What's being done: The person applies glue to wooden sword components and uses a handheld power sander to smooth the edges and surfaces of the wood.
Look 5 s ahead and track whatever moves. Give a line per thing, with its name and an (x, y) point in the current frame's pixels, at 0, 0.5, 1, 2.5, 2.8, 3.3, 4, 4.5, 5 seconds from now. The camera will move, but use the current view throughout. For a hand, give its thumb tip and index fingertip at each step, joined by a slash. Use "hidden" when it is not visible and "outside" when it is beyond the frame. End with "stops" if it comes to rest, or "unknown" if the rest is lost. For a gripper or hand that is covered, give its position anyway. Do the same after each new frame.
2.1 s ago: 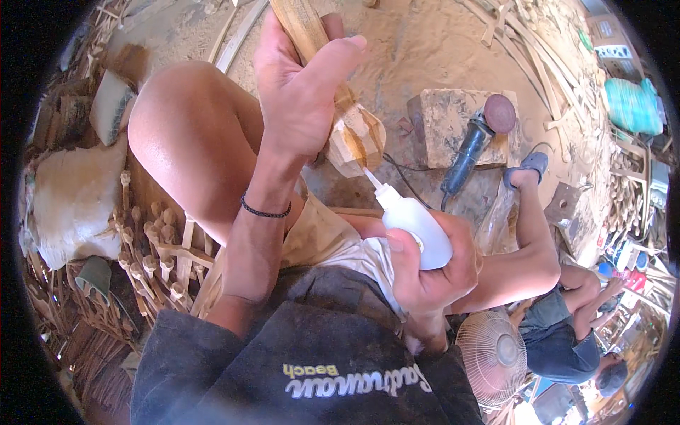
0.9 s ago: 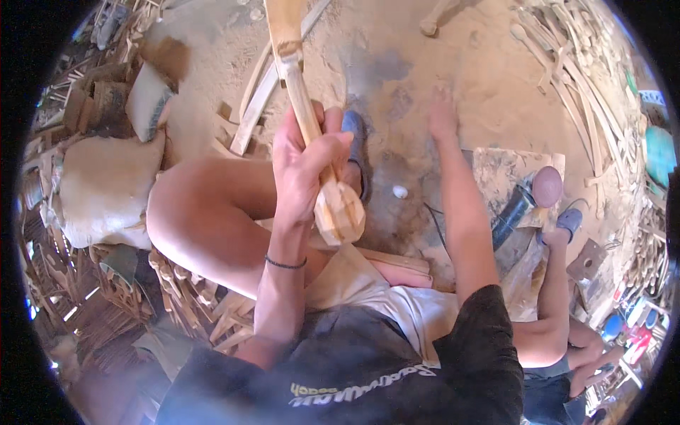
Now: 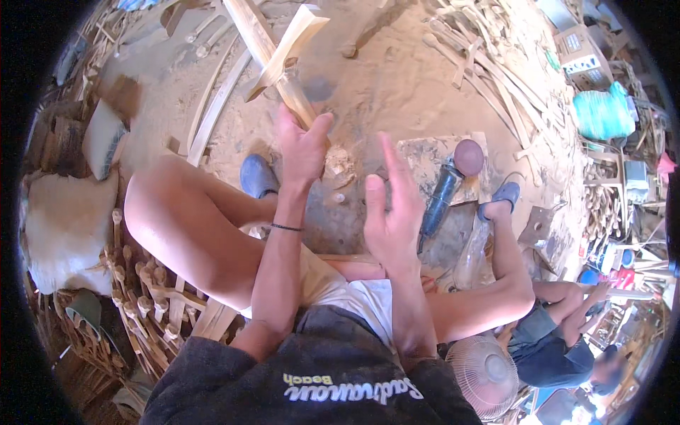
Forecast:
wooden sword: (271, 62) (263, 67) (261, 69) (287, 124) (315, 124) (342, 157) (335, 159) (344, 158) (367, 167)
handheld power sander: (446, 189) (446, 189) (446, 189) (477, 207) (458, 214) (423, 203) (432, 196) (437, 200) (444, 201)
left hand: (325, 114)/(309, 101) (323, 122)/(301, 99) (320, 134)/(305, 116) (299, 213)/(269, 157) (318, 205)/(293, 165) (348, 231)/(331, 204) (343, 238)/(310, 205) (345, 231)/(304, 205) (361, 240)/(320, 216)
right hand: (362, 181)/(377, 140) (327, 226)/(352, 179) (419, 190)/(418, 189) (484, 193)/(493, 194) (439, 205)/(486, 191) (384, 201)/(455, 162) (395, 195)/(461, 161) (399, 199)/(468, 165) (403, 203)/(474, 170)

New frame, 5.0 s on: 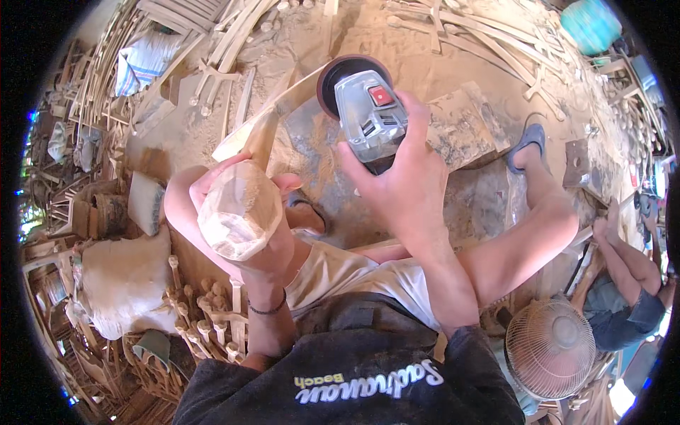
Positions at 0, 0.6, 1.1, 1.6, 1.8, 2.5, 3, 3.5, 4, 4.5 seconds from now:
wooden sword: (266, 122) (307, 127) (384, 116) (337, 158) (338, 163) (318, 105) (349, 74) (370, 85) (355, 100) (357, 114)
handheld power sander: (374, 130) (446, 129) (550, 165) (541, 180) (537, 176) (535, 179) (544, 182) (540, 180) (506, 189) (460, 178)
left hand: (287, 178)/(247, 167) (349, 202)/(309, 172) (433, 174)/(434, 153) (340, 123)/(323, 122) (335, 135)/(314, 138) (289, 43)/(290, 56) outside/(293, 4) outside/(318, 2) (289, 43)/(286, 52) (278, 64)/(275, 72)
right hand: (348, 149)/(402, 93) (418, 137)/(470, 98) (538, 146)/(573, 139) (531, 159)/(565, 153) (524, 157)/(559, 149) (533, 149)/(564, 147) (546, 154)/(553, 158) (540, 153)/(545, 155) (494, 170)/(527, 163) (446, 173)/(475, 161)

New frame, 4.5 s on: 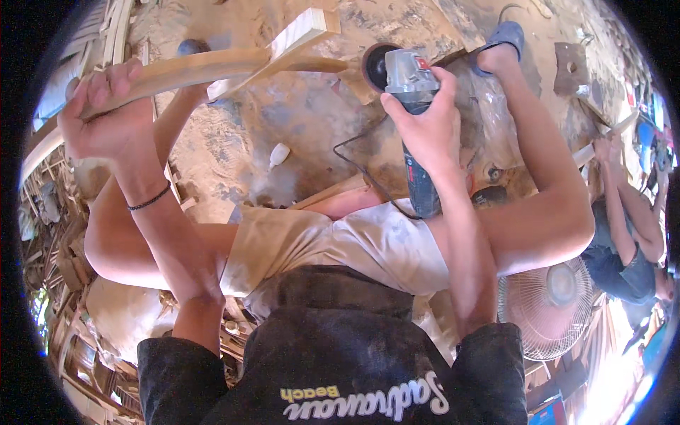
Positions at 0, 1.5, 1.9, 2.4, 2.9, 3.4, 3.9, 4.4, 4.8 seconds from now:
wooden sword: (218, 66) (204, 60) (210, 67) (213, 67) (213, 66) (232, 47) (232, 43) (202, 68) (218, 77)
handheld power sander: (412, 101) (405, 97) (412, 95) (410, 97) (411, 95) (396, 91) (403, 92) (441, 113) (422, 107)
left hand: (80, 97)/(84, 107) (97, 79)/(99, 86) (93, 100)/(96, 99) (91, 99)/(95, 96) (86, 101)/(94, 97) (82, 67)/(87, 65) (85, 53)/(88, 60) (115, 82)/(123, 81) (159, 80)/(185, 74)
right hand: (389, 96)/(434, 72) (385, 98)/(425, 81) (389, 95)/(431, 79) (388, 99)/(431, 81) (391, 100)/(431, 83) (379, 101)/(424, 77) (384, 99)/(427, 79) (417, 116)/(460, 98) (401, 110)/(440, 87)

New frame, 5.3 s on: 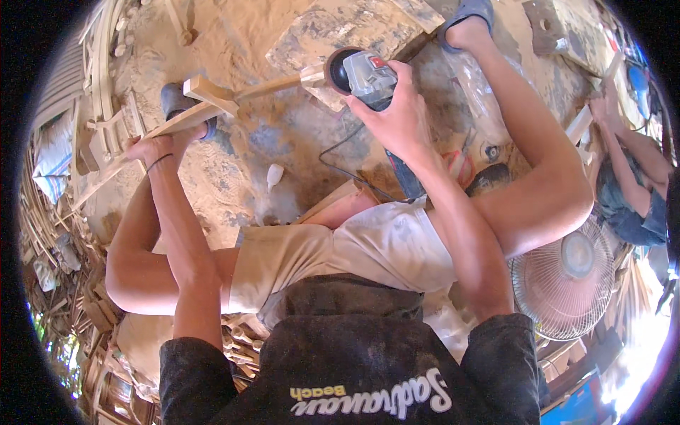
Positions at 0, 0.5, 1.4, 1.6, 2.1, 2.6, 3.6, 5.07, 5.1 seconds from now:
wooden sword: (193, 117) (194, 117) (185, 119) (182, 122) (184, 121) (192, 116) (188, 81) (44, 284) (51, 266)
handheld power sander: (375, 90) (379, 92) (384, 91) (384, 92) (385, 92) (387, 94) (436, 83) (410, 128) (406, 127)
left hand: (144, 132)/(164, 118) (149, 130)/(167, 120) (153, 126)/(165, 122) (147, 129)/(157, 125) (130, 146)/(136, 138) (132, 139)/(136, 136) (69, 135)/(89, 111) unknown
right hand: (356, 100)/(392, 65) (358, 102)/(396, 69) (366, 103)/(403, 75) (364, 103)/(401, 75) (365, 103)/(401, 73) (372, 108)/(407, 78) (411, 75)/(462, 58) (407, 165)/(430, 68) (402, 167)/(424, 69)

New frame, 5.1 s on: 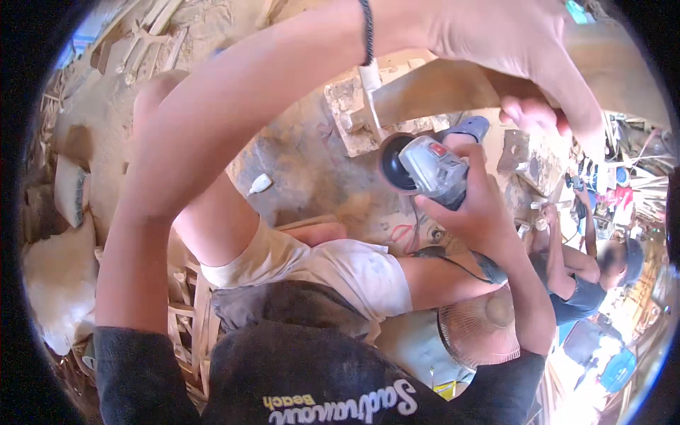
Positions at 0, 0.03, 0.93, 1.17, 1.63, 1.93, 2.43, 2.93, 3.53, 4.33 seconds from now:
wooden sword: (436, 88) (428, 88) (427, 91) (424, 92) (418, 89) (427, 86) (430, 82) (448, 97) (336, 40) (290, 42)
handheld power sander: (438, 178) (436, 177) (447, 164) (434, 165) (447, 159) (440, 157) (440, 151) (445, 145) (467, 178) (488, 200)
left hand: (628, 175)/(598, 160) (625, 173)/(595, 158) (621, 130)/(595, 119) (624, 133)/(596, 126) (604, 152)/(578, 146) (599, 146)/(571, 144) (587, 135)/(558, 141) (577, 105)/(547, 124) outside outside
right hand: (429, 197)/(459, 154) (426, 197)/(456, 154) (429, 184)/(462, 144) (417, 186)/(447, 145) (429, 181)/(463, 141) (429, 176)/(457, 138) (425, 173)/(457, 137) (432, 160)/(466, 131) (469, 163)/(488, 163) (498, 181)/(509, 181)

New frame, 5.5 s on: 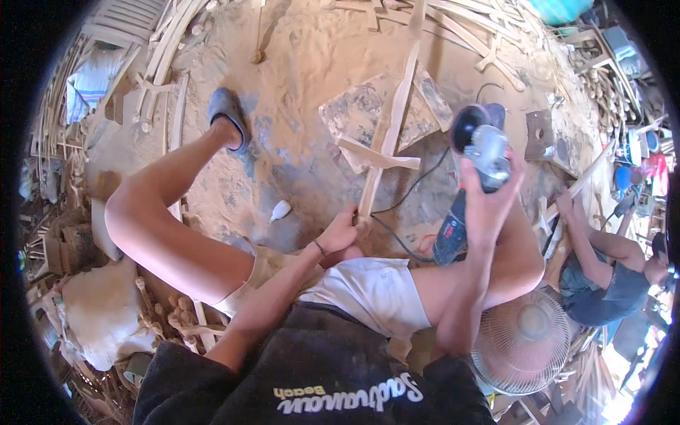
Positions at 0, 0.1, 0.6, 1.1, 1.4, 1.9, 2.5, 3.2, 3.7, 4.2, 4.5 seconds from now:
wooden sword: (390, 122) (386, 125) (388, 122) (360, 107) (360, 118) (364, 111) (356, 115) (325, 162) (351, 149) (352, 151) (354, 144)
handheld power sander: (478, 178) (454, 168) (392, 175) (477, 175) (410, 170) (325, 155) (441, 173) (365, 174) (335, 201) (324, 198) (323, 186)
left hand: (366, 222)/(362, 212) (362, 218)/(356, 208) (361, 226)/(351, 205) (339, 231)/(352, 218) (350, 228)/(345, 219) (352, 226)/(345, 214) (348, 170)/(340, 174) (303, 202)/(295, 208) (308, 206)/(301, 218) stops
right hand: (466, 163)/(502, 151) (436, 163)/(474, 144) (383, 184)/(409, 156) (460, 162)/(492, 153) (396, 177)/(427, 149) (324, 172)/(342, 138) (424, 177)/(458, 146) (361, 191)/(375, 147) (340, 223)/(341, 176) (328, 222)/(329, 175) (320, 208)/(330, 162)

